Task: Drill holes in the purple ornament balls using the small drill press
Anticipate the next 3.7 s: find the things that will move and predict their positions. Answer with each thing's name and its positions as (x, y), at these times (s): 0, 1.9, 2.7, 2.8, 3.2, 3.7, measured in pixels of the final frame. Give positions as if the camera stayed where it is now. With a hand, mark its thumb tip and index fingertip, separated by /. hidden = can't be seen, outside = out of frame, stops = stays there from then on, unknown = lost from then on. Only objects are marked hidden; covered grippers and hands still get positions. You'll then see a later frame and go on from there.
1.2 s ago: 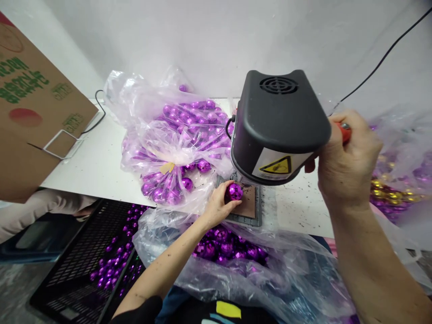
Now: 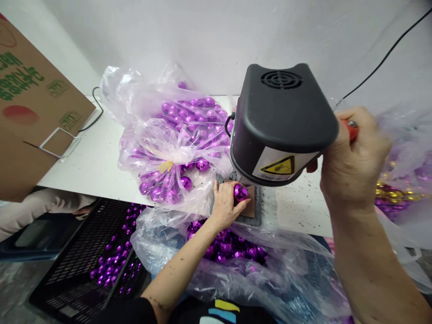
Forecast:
purple ornament ball: (203, 165) (203, 165) (202, 166) (204, 164) (208, 181) (224, 195)
left hand: (247, 199)/(241, 183) (246, 200)/(241, 186) (206, 173)/(204, 165) (207, 166)/(204, 161) (213, 180)/(212, 176) (226, 190)/(227, 185)

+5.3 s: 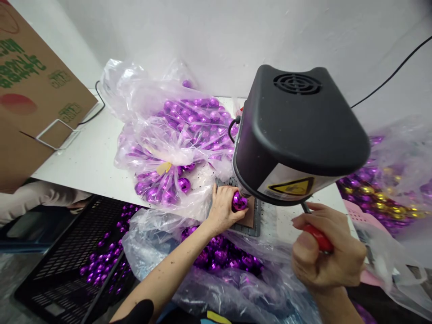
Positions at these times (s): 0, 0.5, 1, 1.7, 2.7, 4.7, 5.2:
drill press lever with red grip: (317, 238) (319, 237) (321, 237) hidden (378, 149) hidden (375, 149)
purple ornament ball: (184, 185) (184, 185) (184, 185) (184, 185) (205, 197) hidden hidden
purple ornament ball: hidden hidden hidden hidden hidden (193, 176) (196, 193)
left hand: (243, 207)/(241, 194) (244, 207)/(241, 193) (245, 207)/(242, 192) (210, 218)/(210, 200) (200, 186)/(211, 187) (195, 178)/(194, 167) (191, 181)/(202, 191)

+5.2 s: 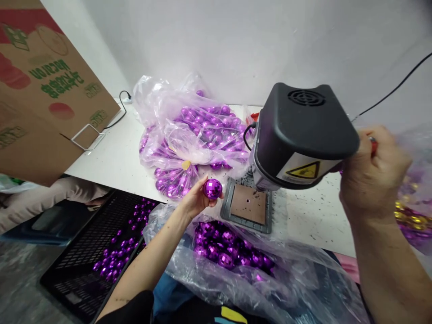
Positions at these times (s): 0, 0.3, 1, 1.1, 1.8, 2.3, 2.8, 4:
drill press lever with red grip: (373, 147) (373, 145) (373, 145) (373, 145) (375, 145) (372, 163) (333, 222) (348, 181)
purple ornament ball: (213, 189) (226, 197) (245, 195) (246, 196) (251, 197) stops
left hand: (209, 177)/(219, 187) (221, 194)/(230, 188) (251, 203)/(246, 188) (252, 205)/(248, 189) (259, 203)/(253, 190) (257, 205)/(254, 192) stops
right hand: (348, 128)/(336, 143) (352, 129)/(336, 143) (354, 129)/(336, 143) (353, 129)/(336, 142) (359, 129)/(335, 143) (345, 154)/(337, 156) (308, 216)/(307, 201) (351, 161)/(338, 168)

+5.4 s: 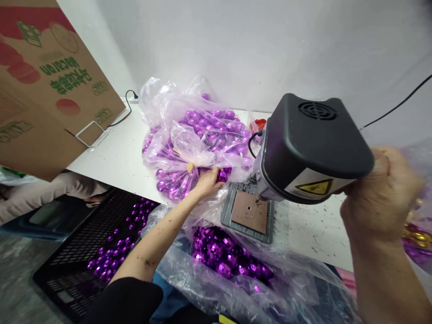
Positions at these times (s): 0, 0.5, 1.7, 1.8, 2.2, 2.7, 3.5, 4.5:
drill press lever with red grip: (386, 165) (388, 165) (389, 163) (389, 163) (348, 236) (327, 241) (384, 186) (389, 174)
purple ornament ball: (222, 176) (229, 187) (255, 206) (255, 205) (256, 205) (255, 205) (254, 205) hidden
left hand: (223, 183)/(223, 171) (226, 181)/(232, 179) (258, 214)/(256, 198) (258, 213)/(256, 199) (257, 213)/(255, 199) (257, 213)/(256, 202) (258, 214)/(255, 200) (233, 173)/(235, 167)
right hand: (364, 145)/(349, 163) (365, 146)/(347, 161) (365, 147)/(345, 162) (365, 148)/(345, 163) (320, 222)/(324, 216) (305, 228)/(306, 223) (358, 182)/(349, 177) (356, 153)/(342, 161)

